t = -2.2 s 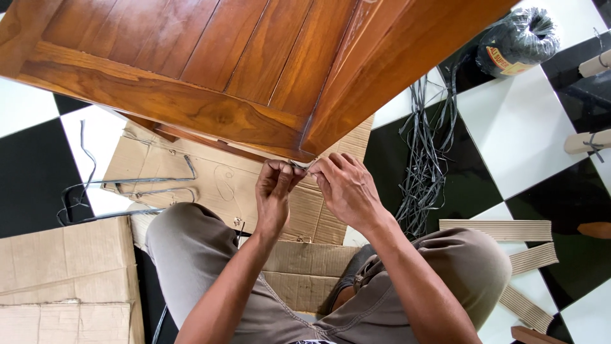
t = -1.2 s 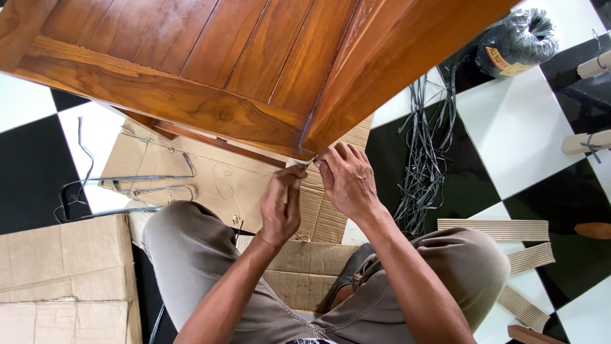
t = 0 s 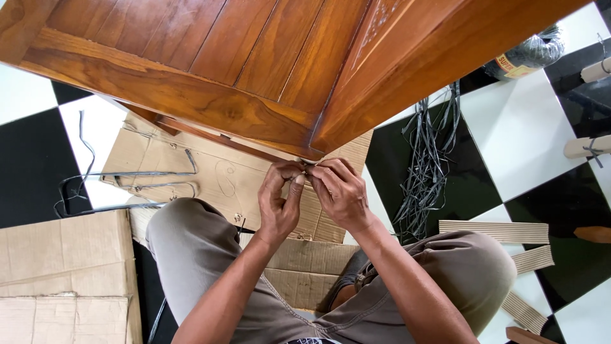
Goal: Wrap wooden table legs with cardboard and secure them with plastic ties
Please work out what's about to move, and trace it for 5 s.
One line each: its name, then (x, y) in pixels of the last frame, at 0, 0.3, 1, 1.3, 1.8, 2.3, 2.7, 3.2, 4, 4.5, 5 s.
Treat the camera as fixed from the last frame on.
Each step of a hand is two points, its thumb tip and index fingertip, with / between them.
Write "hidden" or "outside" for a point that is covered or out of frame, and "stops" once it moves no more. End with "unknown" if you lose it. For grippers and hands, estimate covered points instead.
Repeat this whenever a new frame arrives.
left hand: (300, 175)/(303, 178) (298, 170)/(301, 164) (301, 168)/(305, 167) (300, 168)/(305, 169) (300, 168)/(306, 169) (300, 167)/(305, 168) (298, 168)/(301, 165) (302, 169)/(303, 166) (301, 167)/(303, 166) (296, 162)/(297, 161) (293, 162)/(295, 161)
right hand: (310, 172)/(306, 172) (311, 171)/(305, 168) (312, 172)/(308, 171) (313, 172)/(309, 170) (314, 170)/(311, 169) (311, 172)/(309, 169) (308, 176)/(308, 171) (308, 175)/(306, 170) (311, 172)/(308, 169) (324, 170)/(323, 170) (323, 178)/(322, 180)

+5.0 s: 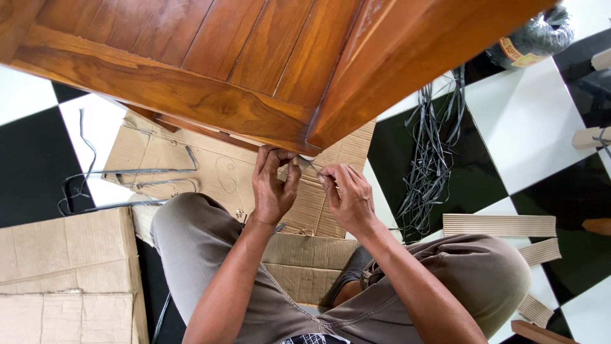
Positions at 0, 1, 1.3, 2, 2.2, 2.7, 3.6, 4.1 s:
gray plastic tie: hidden hidden hidden (397, 215) (409, 196) (373, 196) (372, 200) (359, 178)
left hand: (292, 159)/(293, 158) (345, 193)/(336, 186) (356, 231)/(357, 217) (351, 228)/(353, 215) (356, 218)/(357, 206) (375, 193)/(375, 185) (366, 199)/(371, 196) (348, 183)/(348, 182)
right hand: (322, 175)/(322, 177) (374, 213)/(377, 209) (389, 229)/(395, 221) (409, 213)/(410, 207) (409, 197)/(413, 193) (373, 195)/(374, 186) (380, 190)/(377, 184) (405, 192)/(419, 183)

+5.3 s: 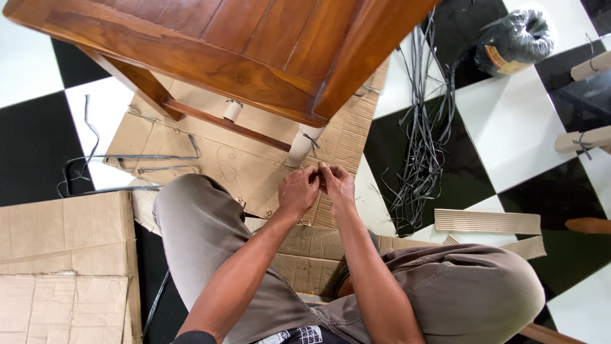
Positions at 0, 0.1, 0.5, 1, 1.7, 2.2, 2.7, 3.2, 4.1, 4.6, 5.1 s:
gray plastic tie: (319, 171) (320, 172) (325, 171) (320, 167) (305, 152) (297, 142) (310, 159) (310, 165) (308, 172) (307, 172) (303, 163)
left hand: (317, 177)/(317, 176) (318, 178)/(318, 178) (315, 170)/(314, 169) (320, 180)/(321, 178) (294, 139)/(296, 125) (286, 145)/(286, 144) (297, 167)/(299, 168) (303, 159)/(302, 161) (311, 167)/(307, 167) (300, 180)/(306, 172) (299, 170)/(299, 166)
right hand: (321, 163)/(323, 168) (323, 163)/(326, 163) (352, 160)/(344, 170) (324, 160)/(325, 160) (335, 129)/(336, 128) (333, 141)/(335, 143) (324, 159)/(323, 157) (315, 167)/(314, 168) (315, 172)/(313, 174) (307, 164)/(311, 163) (306, 168)/(302, 165)

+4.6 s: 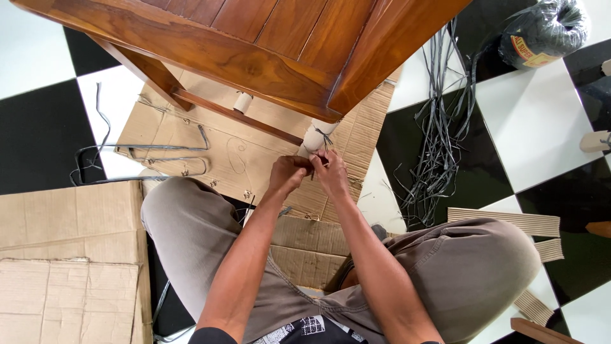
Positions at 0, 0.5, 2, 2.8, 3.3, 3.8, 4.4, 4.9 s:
gray plastic tie: (312, 165) (309, 157) (308, 152) (312, 151) (313, 148) (311, 147) (317, 158) (318, 161)
left hand: (305, 173)/(311, 166) (305, 163)/(305, 159) (308, 158)/(302, 150) (310, 160)/(310, 156) (307, 155)/(307, 151) (302, 149)/(302, 149) (318, 160)/(317, 161) (319, 165)/(315, 163)
right hand: (313, 157)/(316, 156) (311, 161)/(307, 158) (312, 159)/(308, 153) (322, 157)/(323, 153) (332, 152)/(330, 149) (331, 152)/(328, 150) (319, 160)/(318, 161) (322, 155)/(321, 157)

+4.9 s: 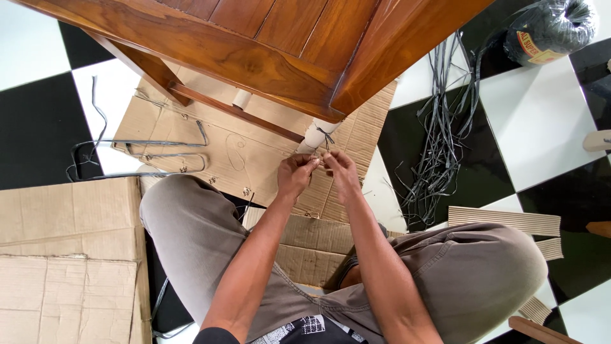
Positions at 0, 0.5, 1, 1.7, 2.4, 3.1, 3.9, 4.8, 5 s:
left hand: (321, 163)/(317, 161) (314, 164)/(314, 162) (313, 165)/(316, 159) (305, 149)/(312, 152) (315, 154)/(314, 156) (315, 153)/(313, 155) (315, 157)/(315, 151) (311, 150)/(310, 147) (309, 146)/(309, 145)

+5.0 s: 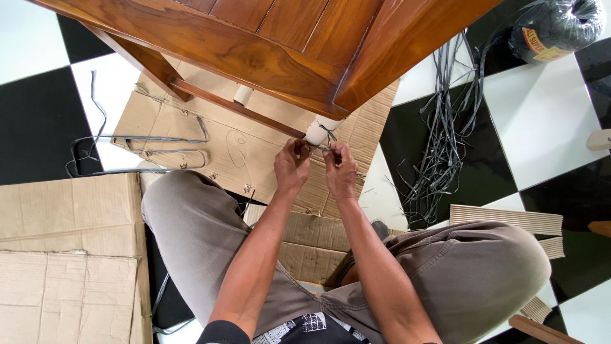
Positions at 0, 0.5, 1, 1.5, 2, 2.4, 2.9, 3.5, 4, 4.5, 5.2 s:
gray plastic tie: hidden hidden hidden hidden hidden hidden hidden (404, 193) (406, 188) (396, 192) (375, 193)
left hand: (309, 144)/(309, 144) (306, 143)/(307, 143) (312, 146)/(305, 146) (319, 152)/(308, 155) (333, 168)/(327, 169) (354, 186)/(349, 185) (352, 191)/(349, 189) (353, 191)/(351, 189) (352, 191)/(350, 190) (353, 189)/(352, 188) (361, 186)/(353, 190)
right hand: (324, 151)/(329, 149) (334, 147)/(338, 147) (332, 155)/(335, 154) (319, 168)/(320, 165) (346, 177)/(346, 175) (386, 198)/(390, 197) (405, 196)/(407, 187) (401, 204)/(402, 192) (399, 206)/(401, 196) (397, 190)/(399, 190) (376, 192)/(375, 196)

